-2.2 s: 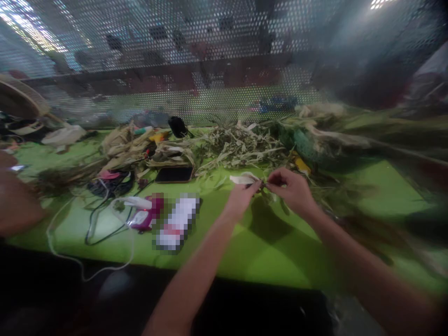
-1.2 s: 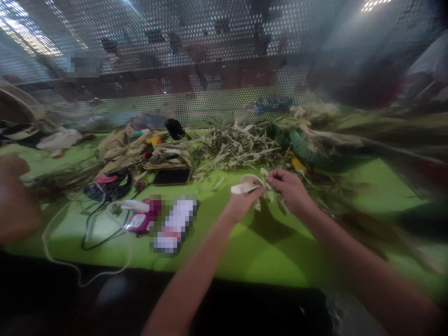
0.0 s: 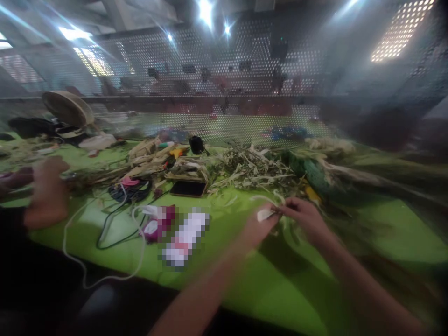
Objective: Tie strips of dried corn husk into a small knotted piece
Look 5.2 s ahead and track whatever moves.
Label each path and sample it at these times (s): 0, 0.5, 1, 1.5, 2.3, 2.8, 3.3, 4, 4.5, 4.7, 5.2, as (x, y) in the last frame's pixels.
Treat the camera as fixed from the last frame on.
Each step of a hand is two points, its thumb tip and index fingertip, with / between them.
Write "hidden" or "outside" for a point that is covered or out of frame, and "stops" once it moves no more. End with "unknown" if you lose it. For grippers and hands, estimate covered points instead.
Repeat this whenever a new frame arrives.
knotted dried corn husk strips: (278, 209) (277, 208) (281, 205) (280, 210) (272, 207) (271, 210) (269, 207) (265, 207) (265, 209) (266, 210) (271, 209)
left hand: (282, 214)/(279, 217) (283, 215)/(282, 216) (266, 196)/(274, 202) (282, 216)/(281, 216) (273, 204)/(269, 209) (274, 205)/(268, 207) (270, 199)/(263, 201) (271, 201)/(263, 203) (268, 202)/(265, 205) (271, 203)/(267, 206) (276, 207)/(273, 208)
right hand: (279, 207)/(282, 211) (279, 206)/(281, 211) (282, 201)/(287, 206) (278, 207)/(281, 209) (283, 205)/(282, 202) (277, 211)/(276, 209) (277, 212)/(274, 209) (270, 223)/(258, 222) (271, 224)/(267, 222) (269, 224)/(262, 218) (280, 208)/(279, 208)

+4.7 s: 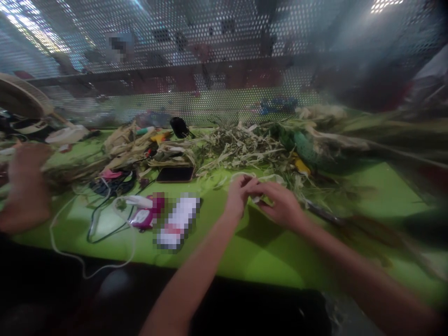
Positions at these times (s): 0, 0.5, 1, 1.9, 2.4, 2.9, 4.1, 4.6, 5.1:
knotted dried corn husk strips: (254, 187) (259, 185) (267, 184) (262, 184) (266, 181) (260, 180) (260, 181) (263, 181) (268, 183)
left hand: (259, 179)/(256, 182) (264, 182)/(261, 184) (268, 185)/(263, 187) (261, 187)/(258, 187) (269, 188)/(269, 192) (263, 182)/(260, 188) (263, 187)/(262, 191) (265, 184)/(264, 197) (266, 188)/(266, 198)
right hand: (258, 199)/(250, 194) (268, 183)/(266, 183) (269, 180)/(270, 180) (267, 187)/(261, 185) (268, 181)/(270, 180) (269, 183)/(265, 179) (263, 185)/(264, 184) (264, 188)/(268, 182) (270, 181)/(273, 178)

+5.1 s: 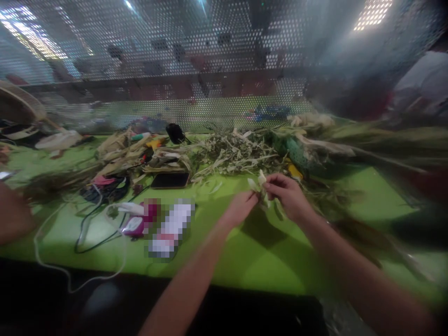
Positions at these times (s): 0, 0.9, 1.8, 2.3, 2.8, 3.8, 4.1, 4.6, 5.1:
left hand: (260, 193)/(260, 203) (255, 193)/(256, 191) (259, 190)/(255, 187) (257, 190)/(256, 191) (259, 189)/(257, 190) (254, 186)/(253, 188) (254, 189)/(255, 185) (256, 187)/(256, 189) (261, 191)/(254, 189)
right hand: (263, 186)/(266, 183) (263, 190)/(259, 188) (265, 191)/(263, 193) (264, 190)/(262, 188) (263, 189)/(261, 189) (263, 192)/(260, 192) (263, 193)/(261, 194) (265, 190)/(260, 185) (266, 188)/(261, 187)

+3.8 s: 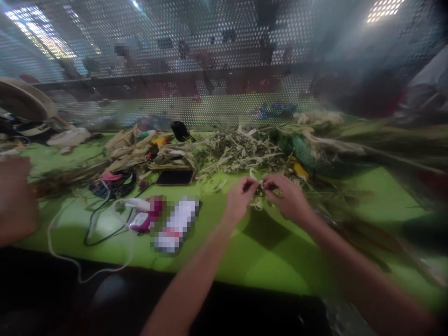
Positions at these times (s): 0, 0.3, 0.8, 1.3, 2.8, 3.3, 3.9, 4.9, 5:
knotted dried corn husk strips: (260, 188) (260, 189) (263, 188) (263, 190) (260, 184) (263, 184) (270, 188) (266, 186) (265, 184)
left hand: (259, 185)/(257, 186) (258, 187)/(260, 183) (261, 185)/(260, 187) (266, 189)/(258, 187) (261, 186)/(253, 181) (258, 185)/(256, 183) (268, 197)/(269, 194) (263, 190)/(264, 189) (263, 190)/(265, 189)
right hand: (268, 190)/(265, 190) (268, 191)/(266, 192) (270, 188)/(265, 183) (271, 186)/(266, 185) (269, 185)/(268, 184) (274, 183)/(272, 182) (270, 179)/(280, 187) (273, 178)/(276, 177) (267, 184)/(267, 183)

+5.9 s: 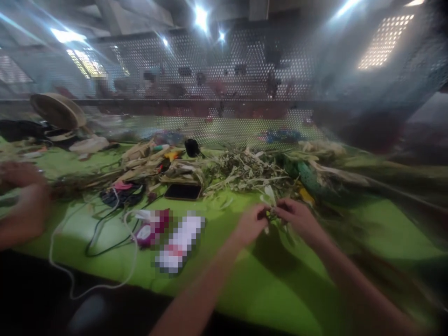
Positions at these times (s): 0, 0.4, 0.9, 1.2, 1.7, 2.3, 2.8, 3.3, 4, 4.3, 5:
left hand: (266, 221)/(274, 216) (267, 221)/(273, 217) (269, 216)/(271, 202) (266, 216)/(270, 210) (271, 215)/(273, 212) (273, 210)/(272, 208) (277, 217)/(277, 213) (275, 220)/(277, 219) (275, 212)/(272, 216) (272, 208)/(270, 213) (272, 209)/(269, 211)
right hand: (273, 209)/(274, 210) (274, 208)/(275, 204) (275, 213)/(276, 200) (277, 217)/(275, 201) (273, 217)/(273, 203) (278, 211)/(280, 203) (276, 207)/(281, 209) (275, 209)/(275, 208) (280, 203)/(282, 201) (272, 208)/(273, 207) (277, 209)/(276, 205)

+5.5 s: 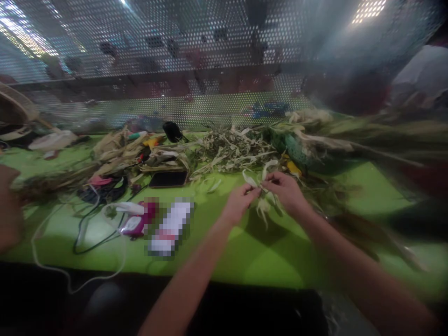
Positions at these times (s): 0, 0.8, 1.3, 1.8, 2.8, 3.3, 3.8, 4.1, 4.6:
knotted dried corn husk strips: (261, 187) (251, 181) (249, 183) (248, 181) (255, 185) (257, 182) (259, 185) (258, 186) (259, 181)
left hand: (264, 188)/(261, 192) (252, 181)/(251, 187) (250, 180)/(248, 186) (251, 181)/(246, 190) (259, 189)/(251, 187) (262, 194)/(256, 190) (260, 195)/(257, 193) (265, 197)/(262, 196) (258, 187)/(255, 187)
right hand: (261, 182)/(265, 183) (256, 190)/(259, 192) (256, 189)/(255, 190) (255, 189)/(254, 190) (259, 185)/(257, 183) (261, 184)/(260, 182) (262, 181)/(264, 179) (259, 185)/(259, 185) (267, 177)/(267, 173)

